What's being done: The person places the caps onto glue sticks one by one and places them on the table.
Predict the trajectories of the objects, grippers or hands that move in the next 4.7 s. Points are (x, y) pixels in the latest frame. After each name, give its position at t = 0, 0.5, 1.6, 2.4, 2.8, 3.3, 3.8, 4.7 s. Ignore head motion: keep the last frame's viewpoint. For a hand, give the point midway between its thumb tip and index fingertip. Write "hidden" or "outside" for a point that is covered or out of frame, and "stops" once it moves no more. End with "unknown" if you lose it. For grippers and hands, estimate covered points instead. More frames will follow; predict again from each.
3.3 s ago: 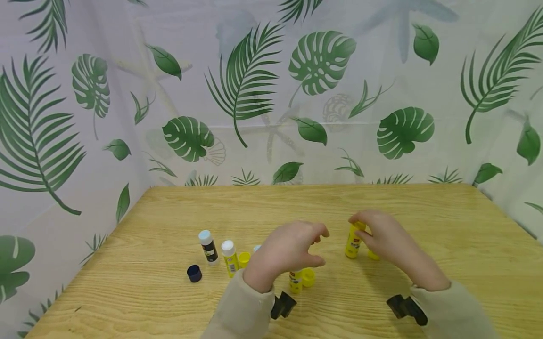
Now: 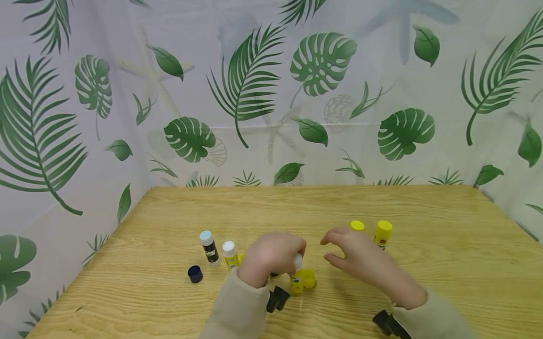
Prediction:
yellow glue stick: (296, 276) (296, 266) (299, 242) (303, 244) (303, 241) (307, 230) (311, 227) (316, 232)
yellow glue cap: (309, 279) (309, 279) (310, 279) (315, 284) (317, 286) (322, 261) (334, 232) (339, 231)
left hand: (302, 257) (300, 248) (307, 237) (315, 233) (319, 227) (321, 219) (319, 222) (324, 229)
right hand: (327, 246) (319, 258) (313, 274) (318, 276) (320, 278) (323, 254) (332, 230) (336, 229)

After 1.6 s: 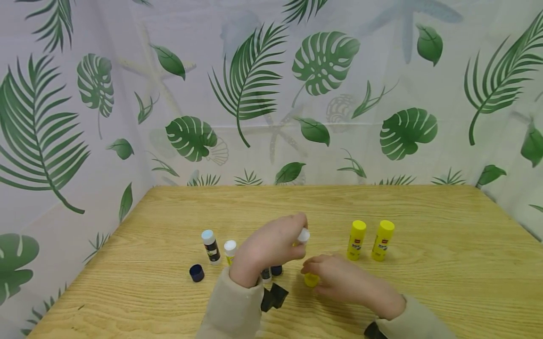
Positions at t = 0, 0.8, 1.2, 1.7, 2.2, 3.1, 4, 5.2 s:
yellow glue stick: (301, 242) (305, 243) (306, 241) (310, 229) (313, 227) (318, 231) stops
yellow glue cap: (311, 279) (317, 284) (319, 286) (324, 260) (336, 232) (341, 231) (337, 233) (336, 231)
left hand: (309, 236) (317, 233) (322, 227) (323, 219) (321, 222) (326, 229) (328, 231) (331, 231)
right hand: (314, 273) (320, 275) (322, 278) (325, 254) (334, 230) (338, 228) stops

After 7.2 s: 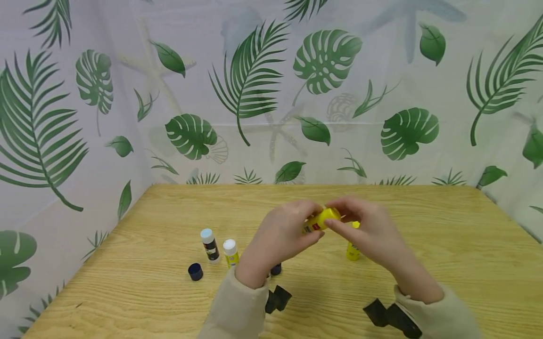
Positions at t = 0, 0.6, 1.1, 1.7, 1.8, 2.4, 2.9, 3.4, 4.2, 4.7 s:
yellow glue stick: (318, 222) (325, 228) (327, 235) (328, 239) (328, 240) stops
yellow glue cap: (331, 217) (334, 218) (334, 222) (332, 226) (332, 227) (332, 228) stops
left hand: (327, 219) (324, 226) (325, 228) (325, 229) (324, 229) (324, 229) (325, 229) (326, 230) (322, 231) (309, 235)
right hand: (329, 211) (331, 214) (331, 218) (330, 222) (330, 223) (329, 225) (329, 224) (330, 223) (326, 225) (325, 225)

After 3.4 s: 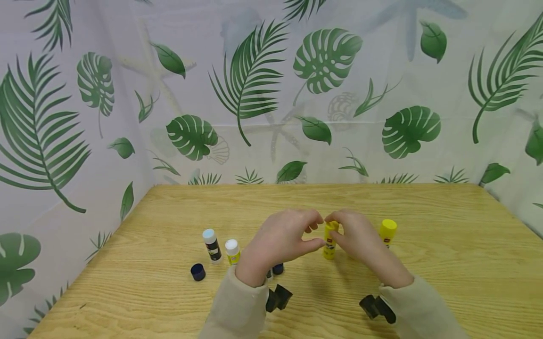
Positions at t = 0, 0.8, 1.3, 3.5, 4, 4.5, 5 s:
black glue stick: (269, 274) (269, 274) (269, 274) (267, 262) (268, 260) (274, 249) (280, 229)
left hand: (327, 229) (324, 230) (310, 235) (278, 244) (277, 242) (283, 237) (291, 217)

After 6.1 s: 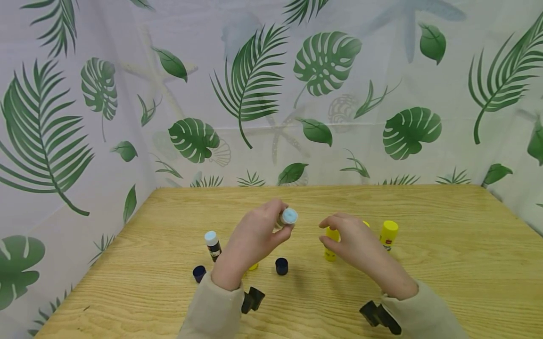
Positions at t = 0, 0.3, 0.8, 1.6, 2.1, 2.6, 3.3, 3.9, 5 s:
right hand: (324, 229) (324, 230) (324, 230) (313, 229) (299, 232) (291, 245) (287, 255) (289, 265) (297, 262)

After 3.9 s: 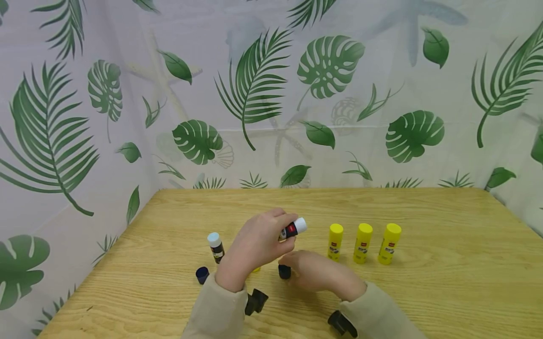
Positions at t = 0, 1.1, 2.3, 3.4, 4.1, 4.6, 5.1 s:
dark blue glue cap: (284, 270) (294, 271) (311, 225) (312, 220) (311, 223) (310, 225) (308, 226)
right hand: (292, 267) (300, 263) (309, 221) (310, 218) (309, 222) stops

